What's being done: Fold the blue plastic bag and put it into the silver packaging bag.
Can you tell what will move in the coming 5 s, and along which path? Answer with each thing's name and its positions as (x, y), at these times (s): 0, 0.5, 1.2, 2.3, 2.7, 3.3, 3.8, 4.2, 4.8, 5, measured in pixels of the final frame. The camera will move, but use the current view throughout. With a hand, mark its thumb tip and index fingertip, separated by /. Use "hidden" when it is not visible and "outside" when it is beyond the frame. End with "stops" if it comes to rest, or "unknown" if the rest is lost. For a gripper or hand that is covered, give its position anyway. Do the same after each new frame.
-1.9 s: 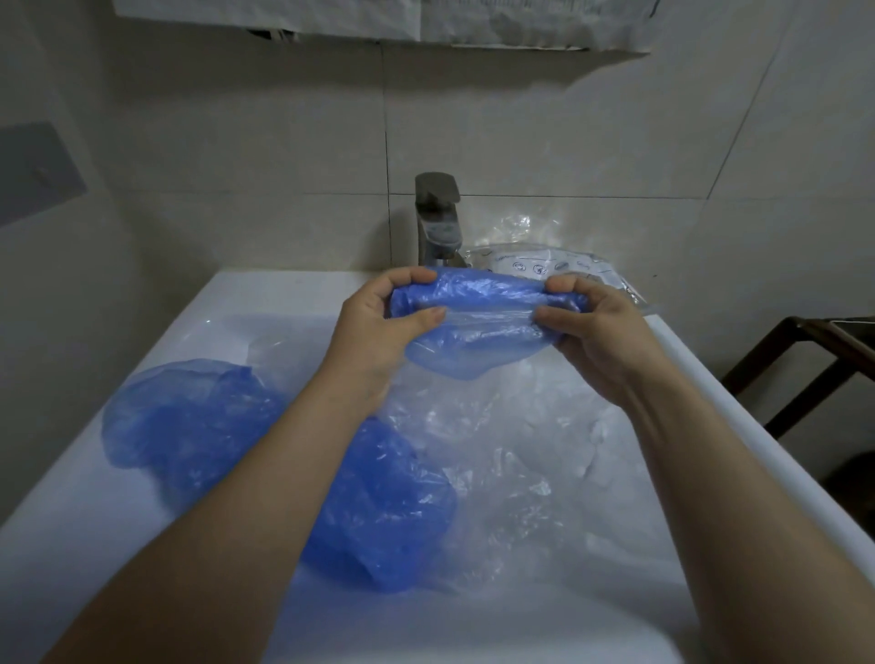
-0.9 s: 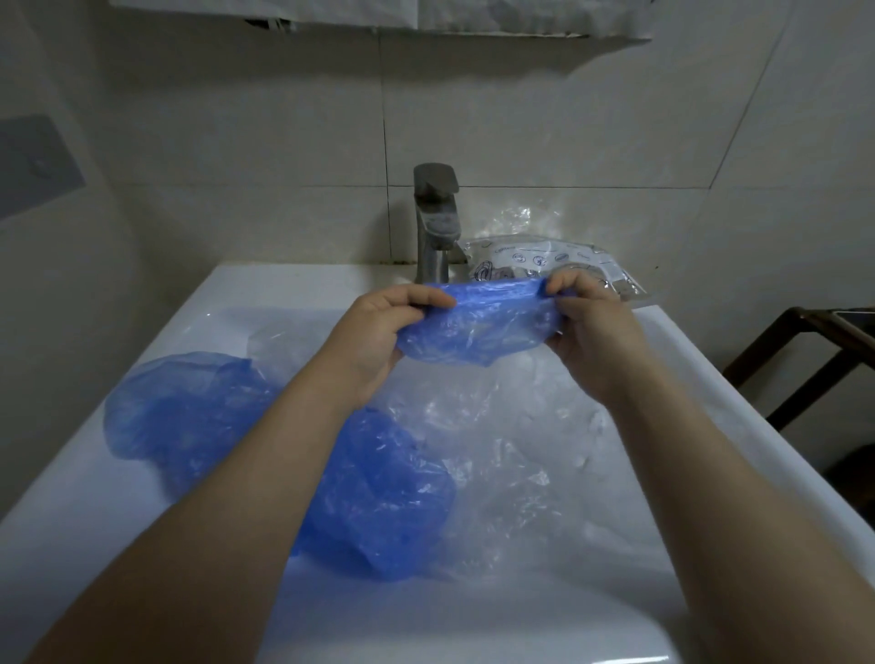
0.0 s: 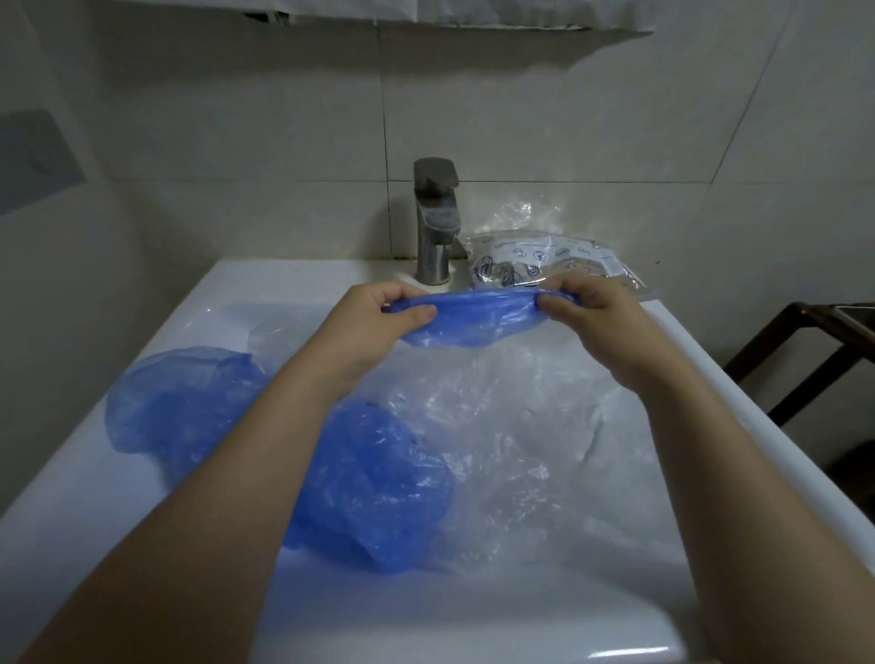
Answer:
blue plastic bag: (474, 314) (484, 330) (479, 326) (456, 324) (455, 309) (426, 292) (438, 297) (433, 305) (449, 311) (457, 306)
left hand: (433, 308)/(439, 301) (431, 329)/(465, 332) (463, 350)/(462, 317) (439, 310)/(431, 279) (462, 296)/(466, 302) (428, 285)/(437, 280) (478, 317)/(472, 310) (452, 325)/(469, 312) (456, 325)/(466, 326) (457, 319)/(471, 314)
right hand: (535, 299)/(529, 304) (546, 313)/(527, 309) (513, 330)/(506, 316) (475, 330)/(486, 343) (471, 322)/(466, 342) (471, 339)/(453, 333) (462, 339)/(485, 350) (466, 340)/(444, 312) (447, 346)/(451, 354) (461, 323)/(475, 318)

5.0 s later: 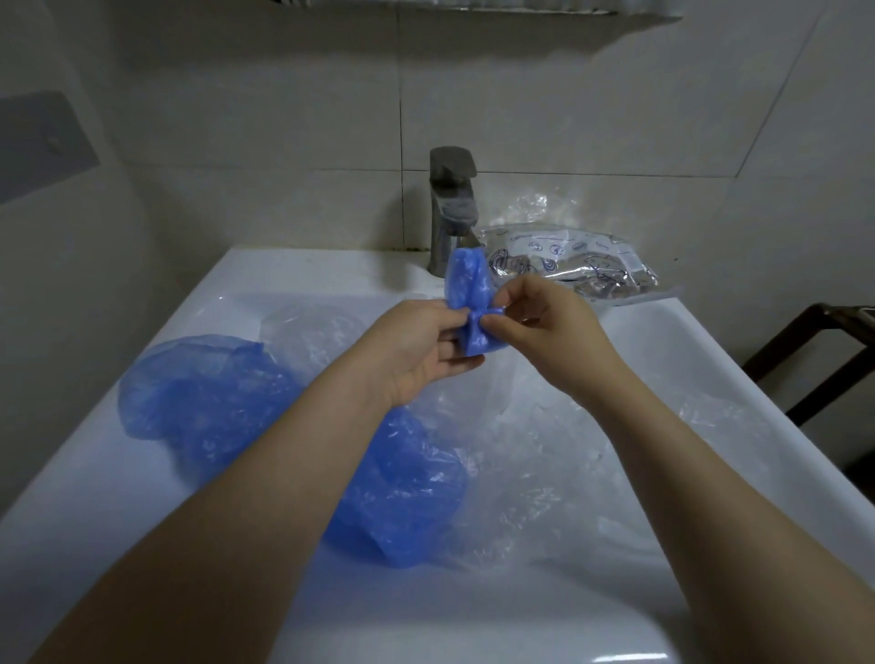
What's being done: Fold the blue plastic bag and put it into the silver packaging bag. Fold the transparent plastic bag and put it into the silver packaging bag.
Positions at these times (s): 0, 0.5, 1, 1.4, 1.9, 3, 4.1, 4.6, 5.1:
blue plastic bag: (473, 300) (471, 302) (468, 290) (499, 291) (498, 335) (602, 273) hidden hidden hidden
silver packaging bag: (573, 264) (573, 264) (573, 264) (573, 264) (573, 264) (566, 255) (541, 367) (601, 185) (588, 258)
left hand: (472, 313)/(486, 308) (475, 292)/(487, 299) (468, 300)/(491, 296) (500, 292)/(515, 297) (492, 334)/(508, 331) (514, 246)/(508, 269) (460, 349)/(464, 348) (519, 231)/(531, 230) (523, 244)/(486, 243)
right hand: (477, 317)/(491, 312) (481, 314)/(488, 300) (470, 320)/(469, 317) (490, 306)/(517, 285) (497, 314)/(497, 307) (600, 264)/(598, 255) (544, 318)/(539, 339) (656, 238)/(635, 249) (629, 422)/(640, 375)

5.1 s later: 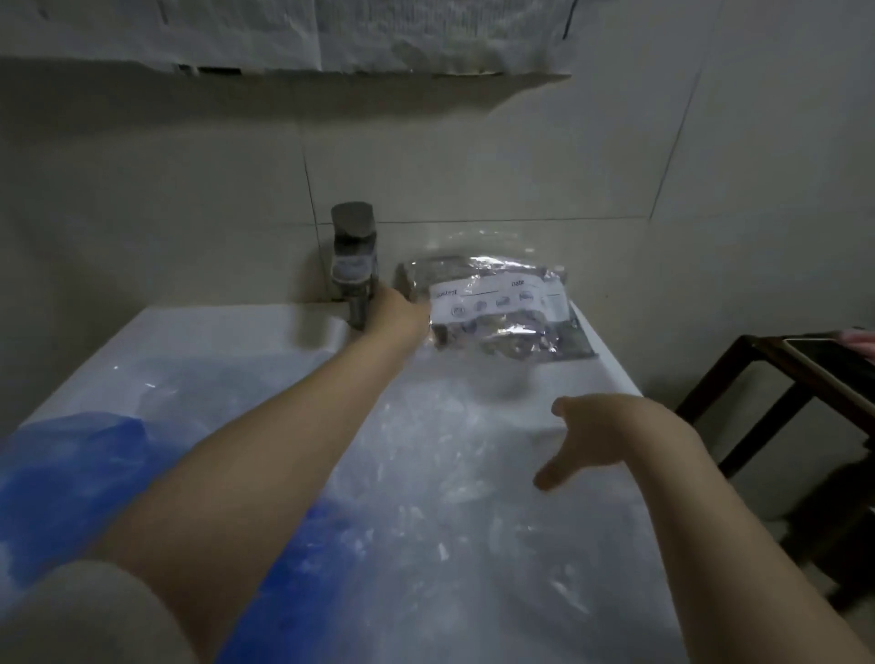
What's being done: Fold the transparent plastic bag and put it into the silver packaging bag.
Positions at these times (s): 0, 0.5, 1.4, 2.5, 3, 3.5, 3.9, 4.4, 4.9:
silver packaging bag: (502, 308) (346, 403) stops
transparent plastic bag: (533, 507) (462, 395) (390, 425) (355, 412) (357, 391) (362, 378) (426, 300) (329, 317) (358, 338)
left hand: (440, 295)/(408, 294) (441, 370)/(431, 353) (305, 384)/(337, 388) (242, 370)/(248, 386) (230, 344)/(214, 358) (287, 378)/(302, 343) (284, 352)/(321, 361) (267, 351)/(291, 353) (314, 370)/(329, 367)
right hand: (541, 486)/(561, 428) (466, 317)/(430, 323) (377, 408)/(408, 399) (431, 360)/(410, 372) (462, 327)/(465, 349) (438, 359)/(428, 294) (404, 367)/(354, 310) (324, 407)/(341, 410) (363, 401)/(360, 409)

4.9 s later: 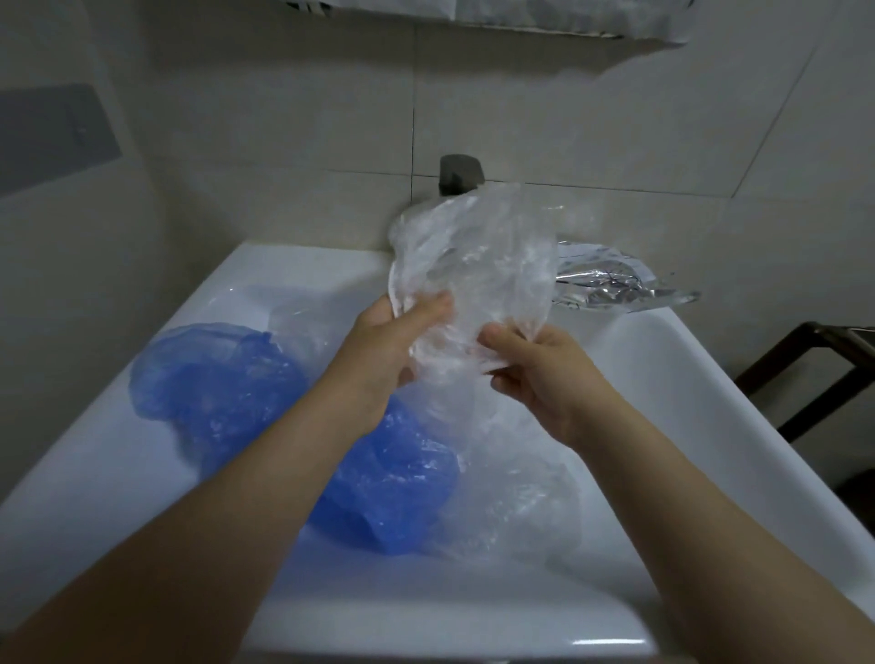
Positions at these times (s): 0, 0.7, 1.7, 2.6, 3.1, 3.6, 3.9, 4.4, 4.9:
transparent plastic bag: (476, 274) (491, 254) (482, 252) (486, 371) (483, 368) (488, 370) (475, 373) (484, 355) (490, 360)
left hand: (447, 295)/(455, 295) (431, 303)/(449, 308) (437, 328)/(455, 304) (440, 334)/(441, 314) (433, 324)/(437, 313) (441, 314)/(455, 301) (434, 328)/(462, 333) (449, 341)/(464, 303) (445, 341)/(460, 329)
right hand: (480, 330)/(481, 335) (513, 325)/(510, 315) (528, 315)/(516, 290) (528, 349)/(516, 314) (533, 311)/(521, 321) (529, 314)/(521, 314) (491, 347)/(491, 331) (510, 336)/(519, 328) (533, 332)/(530, 335)

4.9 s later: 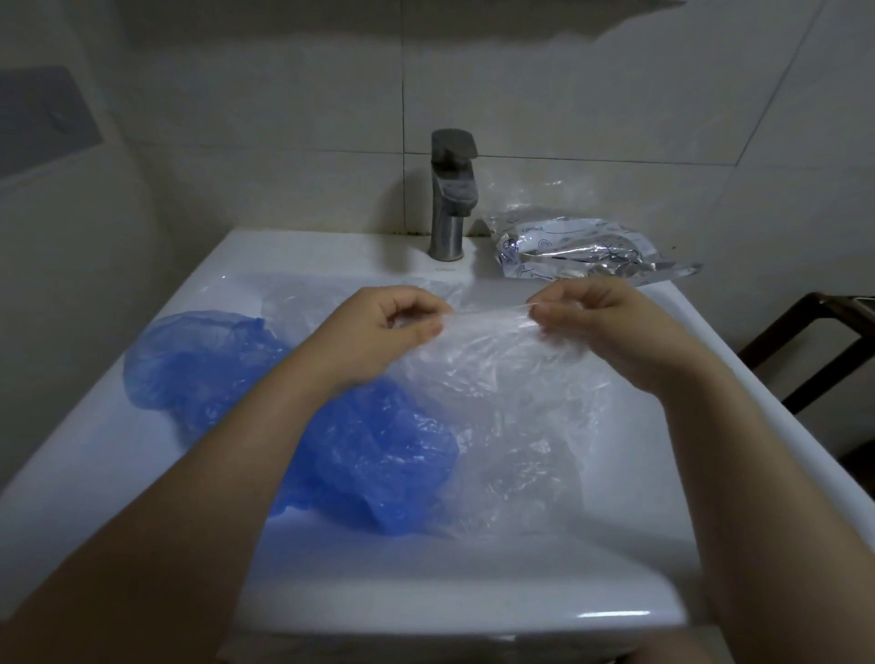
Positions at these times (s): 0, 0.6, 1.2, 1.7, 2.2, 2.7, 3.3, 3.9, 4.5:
transparent plastic bag: (487, 340) (486, 341) (484, 334) (476, 334) (472, 326) (466, 310) (438, 298) (426, 284) (432, 292)
left hand: (441, 321)/(456, 309) (466, 334)/(446, 325) (441, 312)/(449, 313) (447, 305)/(449, 327) (449, 338)/(460, 303) (411, 277)/(435, 284) (405, 268)/(420, 287) (438, 301)/(447, 306) (455, 316)/(453, 324)
right hand: (530, 310)/(527, 313) (498, 336)/(517, 329) (519, 324)/(503, 343) (523, 309)/(510, 317) (507, 322)/(510, 318) (510, 321)/(524, 333) (474, 356)/(459, 353) (452, 356)/(445, 362) (458, 332)/(472, 332)

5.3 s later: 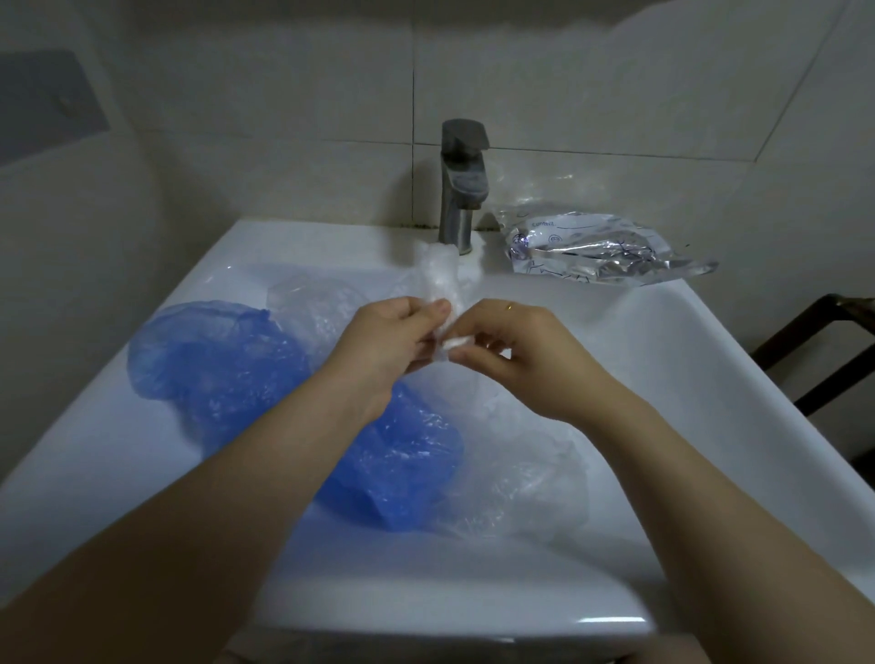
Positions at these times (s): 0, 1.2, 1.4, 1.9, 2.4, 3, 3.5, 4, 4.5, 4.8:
silver packaging bag: (593, 248) (593, 248) (593, 248) (593, 248) (593, 248) (593, 248) (593, 248) (603, 237) (565, 263) (566, 316)
transparent plastic bag: (443, 298) (464, 339) (471, 323) (478, 330) (449, 332) (483, 306) (564, 267) (595, 273) (633, 235) (600, 313)
left hand: (446, 301)/(455, 320) (443, 330)/(460, 320) (447, 323)/(474, 316) (473, 334)/(470, 334) (451, 325)/(447, 321) (484, 319)/(490, 305) (543, 254)/(541, 249) (563, 248)/(570, 249) (522, 304)/(539, 313) (541, 273)/(545, 252)
right hand: (440, 348)/(438, 346) (440, 364)/(447, 323) (449, 336)/(454, 311) (483, 326)/(486, 327) (453, 334)/(451, 329) (474, 309)/(486, 308) (565, 276)/(565, 277) (592, 278)/(586, 256) (646, 238)/(643, 230) (609, 317)/(604, 322)

